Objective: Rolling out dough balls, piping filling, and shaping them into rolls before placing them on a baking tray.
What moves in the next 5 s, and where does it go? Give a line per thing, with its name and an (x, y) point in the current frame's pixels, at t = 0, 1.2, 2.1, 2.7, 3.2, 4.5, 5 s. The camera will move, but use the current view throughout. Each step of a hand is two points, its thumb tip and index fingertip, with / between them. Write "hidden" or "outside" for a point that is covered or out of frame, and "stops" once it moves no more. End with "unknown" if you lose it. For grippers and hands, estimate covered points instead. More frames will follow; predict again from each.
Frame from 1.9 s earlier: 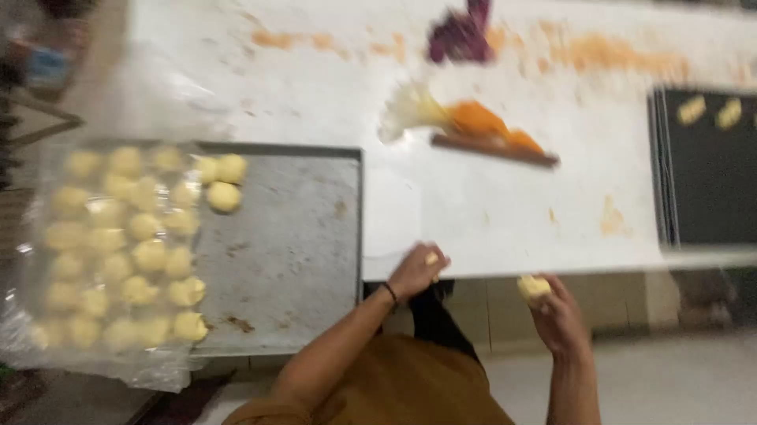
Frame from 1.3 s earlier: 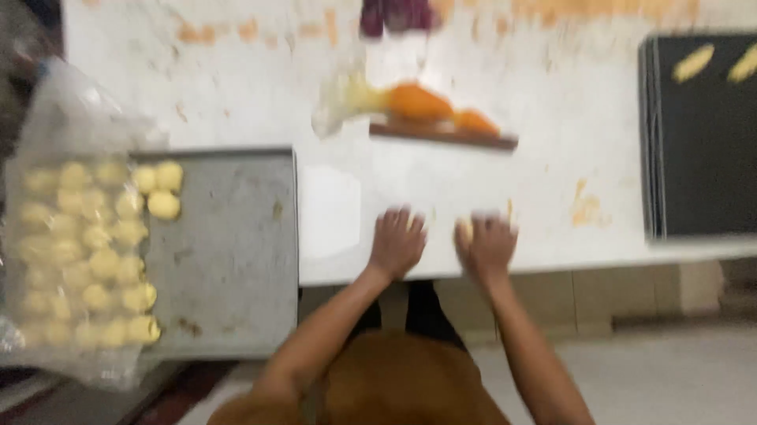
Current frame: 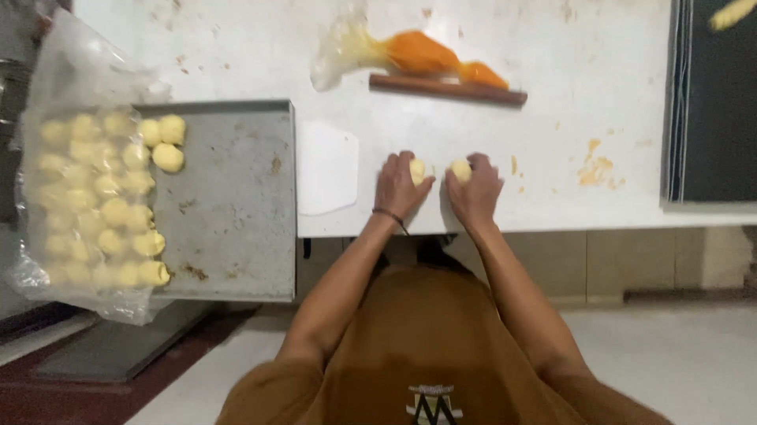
yellow dough piece: (415, 172) (408, 165) (415, 152) stops
yellow dough piece: (461, 171) (459, 166) (466, 169) (460, 149) stops
wooden rolling pin: (447, 90) (447, 90) (448, 93) (454, 167) (438, 158) (440, 159) (437, 152)
left hand: (431, 182)/(412, 159) (429, 212)/(427, 166) (399, 101)/(408, 75) (434, 165)/(424, 148) (386, 114)/(382, 90) (407, 136)/(404, 109) (402, 110)/(392, 124)
right hand: (449, 172)/(469, 159) (432, 199)/(442, 171) (408, 207)/(434, 162) (494, 148)/(502, 157) unknown

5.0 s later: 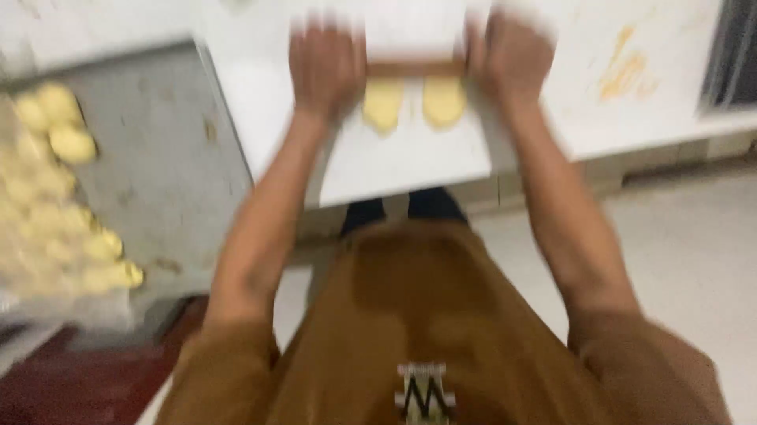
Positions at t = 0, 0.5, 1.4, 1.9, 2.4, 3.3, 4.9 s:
wooden rolling pin: (414, 66) (412, 68) (408, 71) (414, 23) (423, 37) (409, 80) hidden

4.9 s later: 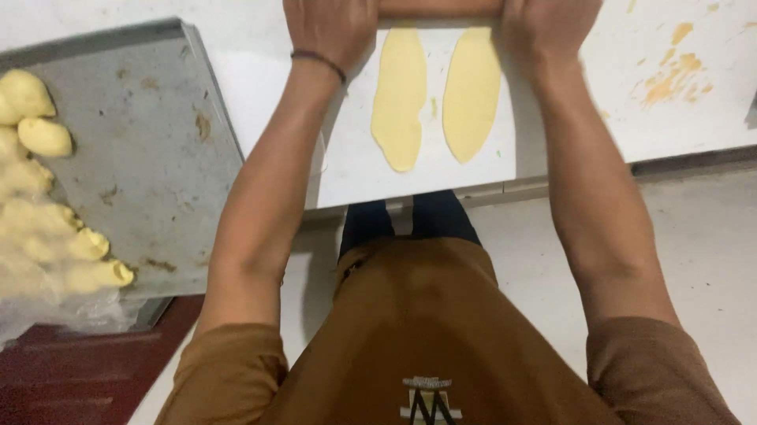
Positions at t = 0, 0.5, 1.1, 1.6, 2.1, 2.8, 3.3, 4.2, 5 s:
yellow dough piece: (400, 99) (400, 99) (400, 99) (400, 99) (400, 99) (400, 99) (400, 99) (407, 105) (396, 130)
yellow dough piece: (471, 94) (471, 94) (468, 102) (500, 160) (570, 117) (549, 115) (558, 114) (523, 135) (523, 135)

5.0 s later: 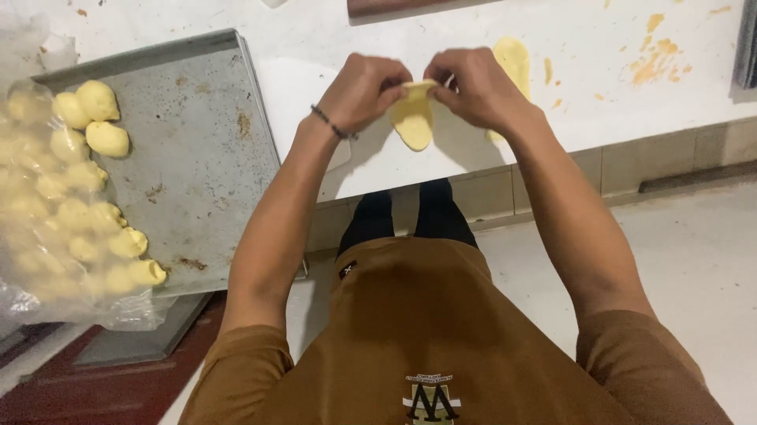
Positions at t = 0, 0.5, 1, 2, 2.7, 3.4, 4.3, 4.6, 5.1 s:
yellow dough piece: (413, 113) (435, 108) (441, 92) (440, 94) (438, 93) (436, 100) (435, 105) (431, 113) (431, 113)
left hand: (408, 90)/(409, 90) (421, 100)/(426, 98) (434, 138)/(439, 135) (446, 172)/(449, 149) (429, 190)/(442, 166) (421, 53)/(419, 58) (428, 154)/(422, 115) (424, 163)/(412, 127) (275, 222)/(275, 203)
right hand: (431, 94)/(429, 88) (455, 102)/(451, 94) (461, 131)/(460, 137) (443, 179)/(446, 155) (452, 194)/(450, 174) (455, 55)/(450, 57) (460, 136)/(458, 99) (456, 134)/(453, 99) outside

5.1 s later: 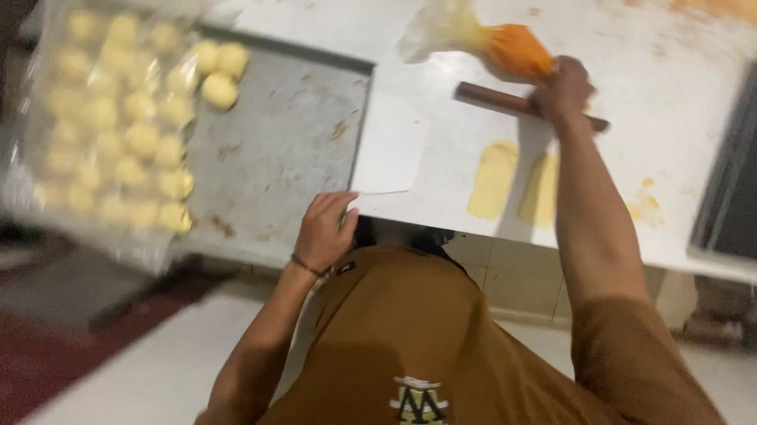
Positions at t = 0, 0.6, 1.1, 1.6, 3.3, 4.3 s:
orange piping bag: (511, 50) (534, 92) (644, 218) (628, 195) (552, 166) hidden
left hand: (355, 209)/(358, 195) (503, 36)/(517, 48) (704, 283)/(699, 295) (684, 258)/(663, 271) (613, 218)/(595, 240) unknown
right hand: (539, 88)/(553, 71) (577, 134)/(582, 121) (617, 175)/(575, 184) (616, 171)/(578, 182) (563, 145)/(532, 162) unknown

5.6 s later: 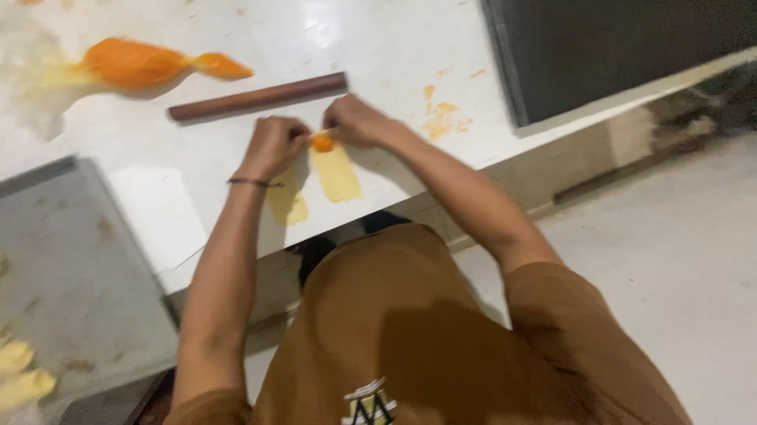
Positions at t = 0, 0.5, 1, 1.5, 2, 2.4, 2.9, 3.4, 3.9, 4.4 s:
yellow dough piece: (286, 198) (286, 198) (286, 198) (286, 198) (286, 198) (286, 198) (286, 198) (286, 198) (286, 181) (287, 185)
left hand: (304, 136)/(308, 136) (303, 146)/(307, 153) (322, 182)/(320, 180) (313, 161)/(315, 161) (330, 177)/(334, 176) (329, 176)/(320, 159) (322, 167)/(315, 160) (334, 225)/(331, 206) (253, 158)/(256, 150) (258, 157)/(262, 154)
right hand: (330, 134)/(329, 132) (342, 139)/(341, 138) (357, 169)/(355, 168) (352, 148)/(345, 149) (340, 181)/(338, 171) (345, 168)/(345, 145) (336, 158)/(338, 139) (345, 226)/(339, 196) (278, 147)/(272, 149) (278, 152)/(277, 149)

